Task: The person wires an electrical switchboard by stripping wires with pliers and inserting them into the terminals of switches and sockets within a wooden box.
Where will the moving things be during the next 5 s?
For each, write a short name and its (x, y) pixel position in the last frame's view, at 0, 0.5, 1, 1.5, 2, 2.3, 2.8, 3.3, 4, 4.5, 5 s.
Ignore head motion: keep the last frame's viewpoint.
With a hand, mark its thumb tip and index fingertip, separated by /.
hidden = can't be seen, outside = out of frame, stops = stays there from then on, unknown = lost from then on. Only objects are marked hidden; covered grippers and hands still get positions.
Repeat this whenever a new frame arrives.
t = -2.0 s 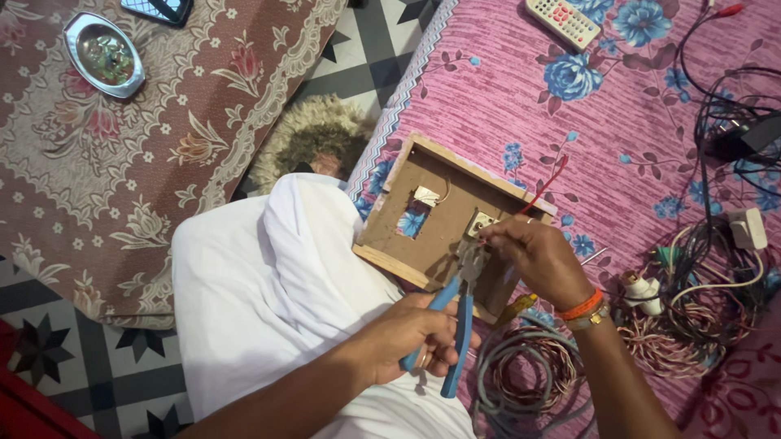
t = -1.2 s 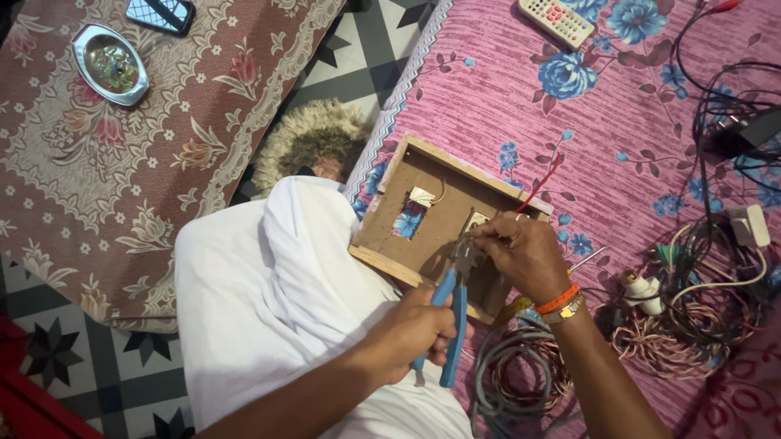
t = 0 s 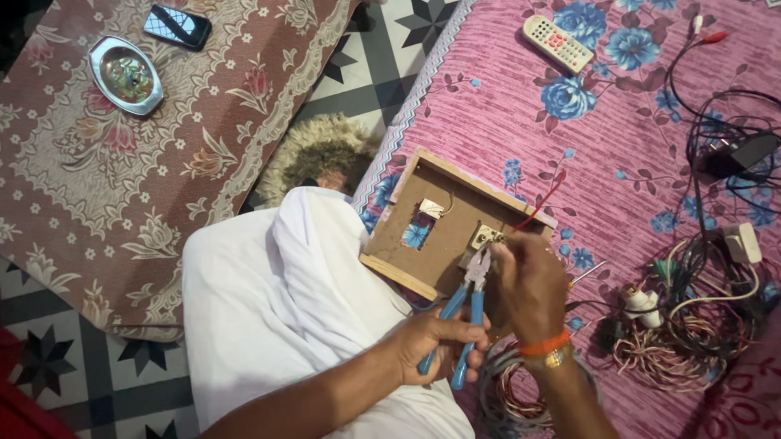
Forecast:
blue-handled pliers: (465, 306) (466, 295) (457, 285) (458, 297) (454, 309) (453, 301) (457, 304) (456, 308) (476, 298) (448, 311) (453, 311)
left hand: (476, 330)/(482, 321) (463, 343)/(438, 276) (438, 314)/(432, 283) (451, 331)/(450, 316) (455, 328)/(463, 316) (453, 334)/(453, 322) (446, 329)/(469, 311) (451, 332)/(479, 324) (476, 315)/(496, 306) (462, 330)/(464, 321) (475, 329)/(459, 332)
right hand: (499, 246)/(510, 242) (463, 258)/(460, 277) (485, 232)/(492, 231) (489, 231)/(496, 239) (488, 244)/(485, 242) (490, 245)/(482, 240) (487, 236)/(489, 239) (493, 239)/(494, 237) (496, 239)/(496, 237) (510, 241)/(510, 241) (458, 281)/(457, 306)

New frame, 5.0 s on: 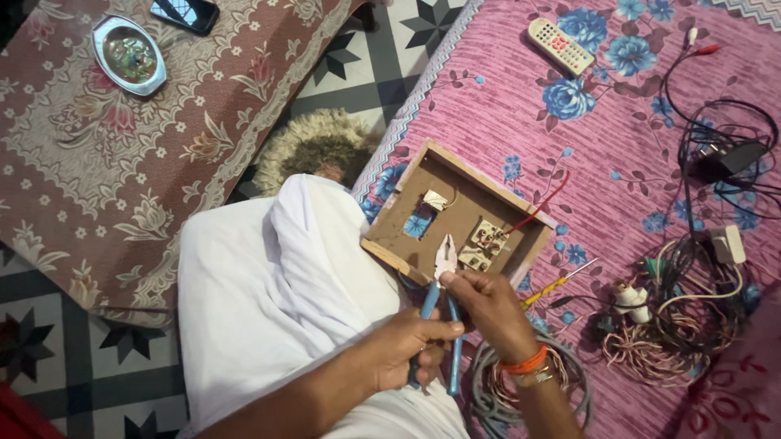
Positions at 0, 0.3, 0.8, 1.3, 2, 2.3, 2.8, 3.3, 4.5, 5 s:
blue-handled pliers: (439, 305) (449, 305) (468, 302) (469, 296) (467, 292) (463, 292) (461, 291) (458, 290) (461, 287) (443, 304)
left hand: (461, 323)/(444, 327) (454, 332)/(469, 330) (464, 328)/(484, 330) (476, 319)/(479, 317) (485, 300)/(485, 312) (482, 299)/(478, 316) (476, 298)/(474, 310) (473, 320)/(476, 314) (462, 311)/(463, 321) (428, 341)/(423, 344)
right hand: (446, 275)/(443, 301) (482, 237)/(489, 231) (483, 240)/(487, 243) (482, 241)/(485, 242) (482, 240)/(489, 239) (484, 240)/(492, 239) (492, 251)/(496, 238) (461, 265)/(457, 286) (496, 263)/(506, 255) (500, 243)/(497, 247)

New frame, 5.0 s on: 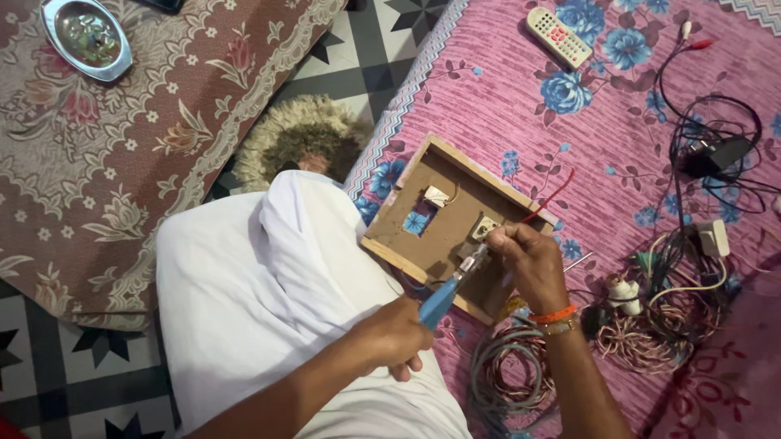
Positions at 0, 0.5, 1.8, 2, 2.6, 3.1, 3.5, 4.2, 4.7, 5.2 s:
blue-handled pliers: (439, 299) (417, 253) (431, 282) (440, 299) (454, 288) (443, 288) (452, 309) (356, 292) (326, 221) (368, 245)
left hand: (425, 337)/(420, 339) (390, 262)/(390, 219) (422, 294)/(422, 311) (437, 305)/(443, 333) (451, 335)/(435, 278) (433, 311)/(447, 263) (443, 325)/(466, 315) (353, 316)/(370, 304) (330, 237)/(345, 228) (375, 271)/(379, 269)
right hand: (495, 237)/(491, 241) (503, 237)/(497, 243) (497, 238)/(493, 243) (503, 238)/(496, 241) (475, 242)/(464, 250) (505, 240)/(506, 231) (504, 240)/(497, 242) (394, 211)/(379, 205) (350, 98)/(380, 63) (508, 245)/(527, 234)

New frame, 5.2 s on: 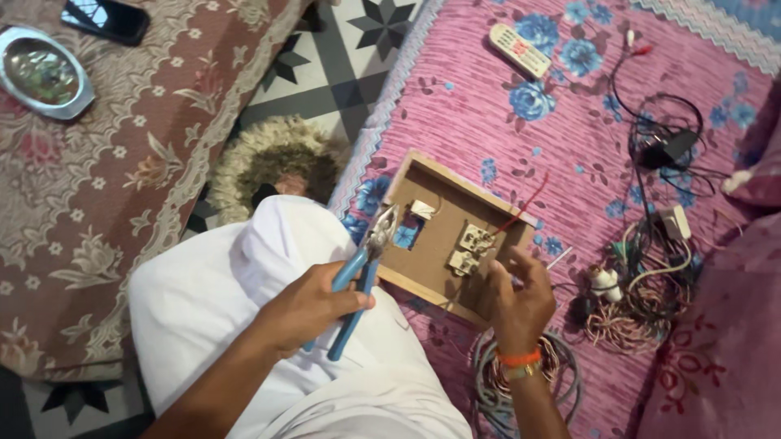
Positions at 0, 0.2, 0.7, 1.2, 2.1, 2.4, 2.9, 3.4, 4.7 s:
blue-handled pliers: (360, 273) (394, 258) (400, 264) (396, 259) (435, 218) (428, 220) (430, 222) (407, 246) (396, 246)
left hand: (369, 298)/(372, 296) (402, 290)/(400, 273) (403, 293)/(394, 285) (369, 268)/(383, 257) (419, 216)/(440, 202) (413, 217)/(435, 202) (415, 215)/(437, 201) (393, 239)/(396, 237) (376, 253)/(395, 217)
right hand: (494, 259)/(510, 247) (484, 248)/(496, 245) (476, 252)/(482, 246) (473, 259)/(484, 239) (480, 269)/(478, 256) (481, 267)/(478, 257) (479, 264)/(478, 258) (479, 263)/(475, 257) (468, 264)/(464, 258)

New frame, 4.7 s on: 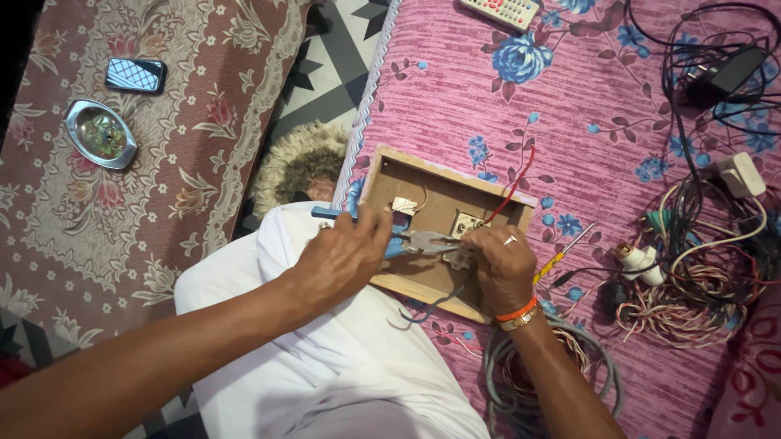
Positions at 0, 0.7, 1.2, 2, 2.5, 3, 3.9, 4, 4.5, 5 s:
blue-handled pliers: (388, 238) (390, 281) (383, 254) (385, 283) (384, 251) (394, 266) (381, 251) (382, 252) (390, 279) (347, 324)
left hand: (370, 249)/(379, 209) (389, 300)/(391, 308) (378, 269)/(370, 247) (395, 296)/(399, 312) (368, 255)/(367, 238) (395, 275)/(383, 273) (375, 254)/(370, 233) (375, 254)/(372, 232) (402, 286)/(398, 299) (349, 339)/(353, 358)

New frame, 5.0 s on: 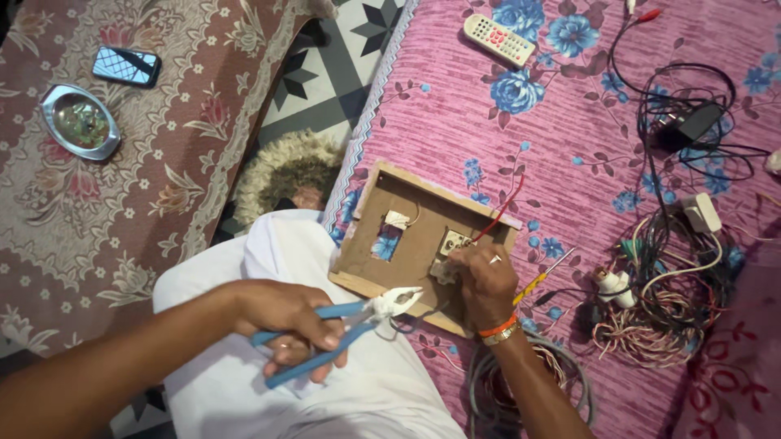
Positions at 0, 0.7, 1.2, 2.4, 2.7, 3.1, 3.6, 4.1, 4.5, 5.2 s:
blue-handled pliers: (348, 326) (486, 153) stops
wooden switchboard box: (426, 249) (426, 249) (432, 239) (143, 114) (332, 201) (439, 232) (442, 216) (441, 223) (445, 219) (438, 225)
coil of grey cable and red-white wire: (531, 388) (531, 388) (531, 388) (531, 388) (531, 388) (531, 388) (550, 378) (611, 391) (638, 388) (621, 403)
left hand: (336, 344)/(336, 364) (462, 203)/(455, 188) (417, 248)/(413, 240) (166, 195)/(97, 137) (271, 214)/(283, 196) (393, 215)/(401, 209) (385, 203)/(392, 197) (373, 193)/(381, 185) (372, 200)/(377, 194) (371, 216)/(374, 201)
right hand: (461, 258)/(458, 259) (511, 279)/(513, 268) (487, 264)/(527, 236) (439, 4)/(386, 15) (591, 249)/(579, 236) (518, 364)/(583, 340) (522, 368)/(588, 317) (663, 393)/(733, 394) (696, 395)/(722, 387) (550, 399)/(568, 367)

